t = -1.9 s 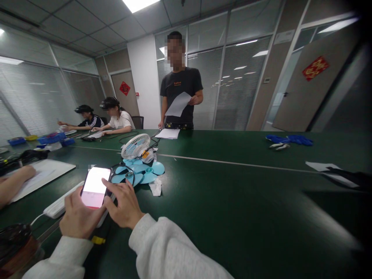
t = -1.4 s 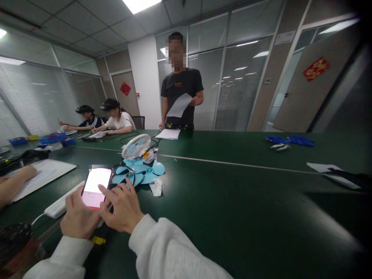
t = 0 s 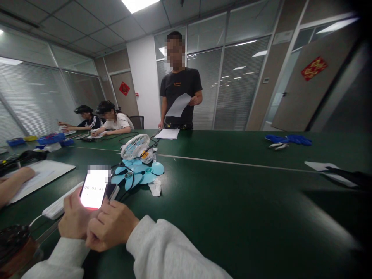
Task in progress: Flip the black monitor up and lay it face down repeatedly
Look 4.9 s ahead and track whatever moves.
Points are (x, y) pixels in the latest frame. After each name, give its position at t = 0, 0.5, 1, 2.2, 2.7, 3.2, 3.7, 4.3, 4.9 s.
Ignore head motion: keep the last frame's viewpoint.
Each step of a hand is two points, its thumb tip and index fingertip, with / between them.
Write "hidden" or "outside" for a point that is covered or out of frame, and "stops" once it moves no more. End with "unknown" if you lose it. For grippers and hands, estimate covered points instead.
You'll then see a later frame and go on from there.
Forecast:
right hand: (90, 231)/(99, 228) (91, 233)/(100, 230) (99, 227)/(105, 227) (100, 226)/(106, 225) (106, 214)/(110, 213) (110, 198)/(104, 195) (105, 203)/(98, 203) (104, 205)/(97, 202) unknown

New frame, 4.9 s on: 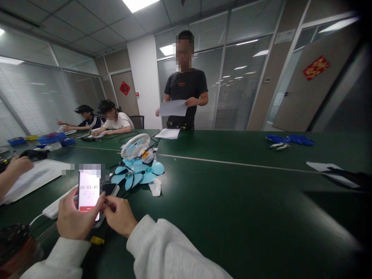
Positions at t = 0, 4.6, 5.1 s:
left hand: (103, 195)/(78, 186) (96, 210)/(91, 192) (95, 212)/(90, 192)

